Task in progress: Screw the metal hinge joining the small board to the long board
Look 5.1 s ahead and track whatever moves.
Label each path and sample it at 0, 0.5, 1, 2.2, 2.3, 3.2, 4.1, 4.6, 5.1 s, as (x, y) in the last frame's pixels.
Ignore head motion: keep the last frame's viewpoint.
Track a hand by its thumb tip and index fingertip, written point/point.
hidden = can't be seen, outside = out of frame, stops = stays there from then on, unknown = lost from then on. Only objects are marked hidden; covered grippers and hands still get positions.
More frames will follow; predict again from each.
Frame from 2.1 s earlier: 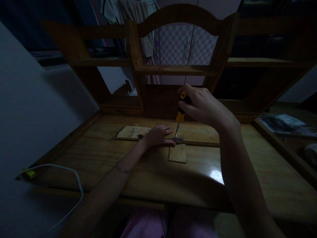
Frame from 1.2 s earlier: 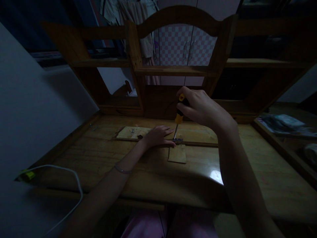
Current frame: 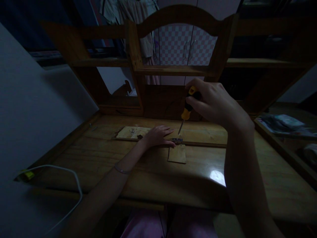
yellow and black screwdriver: (188, 110) (189, 109) (190, 109) hidden hidden hidden (247, 174) (233, 157) (233, 157)
left hand: (174, 147)/(174, 130) (176, 140)/(175, 127) (166, 128)/(166, 130) (165, 133)/(166, 134) (167, 134)/(168, 136) (166, 164)/(164, 164) (166, 151)/(170, 148) (163, 147)/(170, 143) (164, 147)/(171, 142)

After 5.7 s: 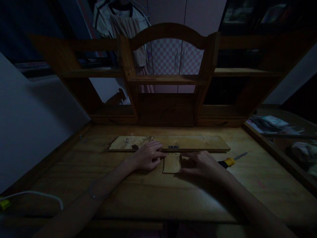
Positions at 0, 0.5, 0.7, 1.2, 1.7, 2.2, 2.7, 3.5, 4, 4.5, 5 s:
left hand: (160, 158)/(168, 155) (164, 158)/(163, 158) (164, 156)/(163, 155) (162, 160)/(168, 153) (163, 156)/(164, 155) (162, 151)/(167, 152) (162, 153)/(168, 153) (167, 154)/(164, 161) (169, 155)/(165, 159) stops
right hand: (182, 172)/(180, 157) (182, 178)/(180, 155) (181, 179)/(180, 156) (184, 180)/(182, 158) (185, 181)/(182, 158) (185, 180)/(183, 157) (185, 179)/(182, 156) (182, 174)/(179, 151) (181, 174)/(179, 151) (182, 176)/(179, 151) (180, 155)/(181, 144)

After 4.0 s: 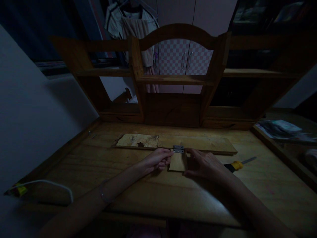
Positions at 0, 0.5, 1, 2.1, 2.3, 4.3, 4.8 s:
right hand: (187, 173)/(185, 151) (187, 175)/(185, 150) (187, 154)/(187, 144) (186, 151)/(184, 146) (186, 151)/(184, 146) (185, 153)/(188, 145) (185, 152)/(187, 144)

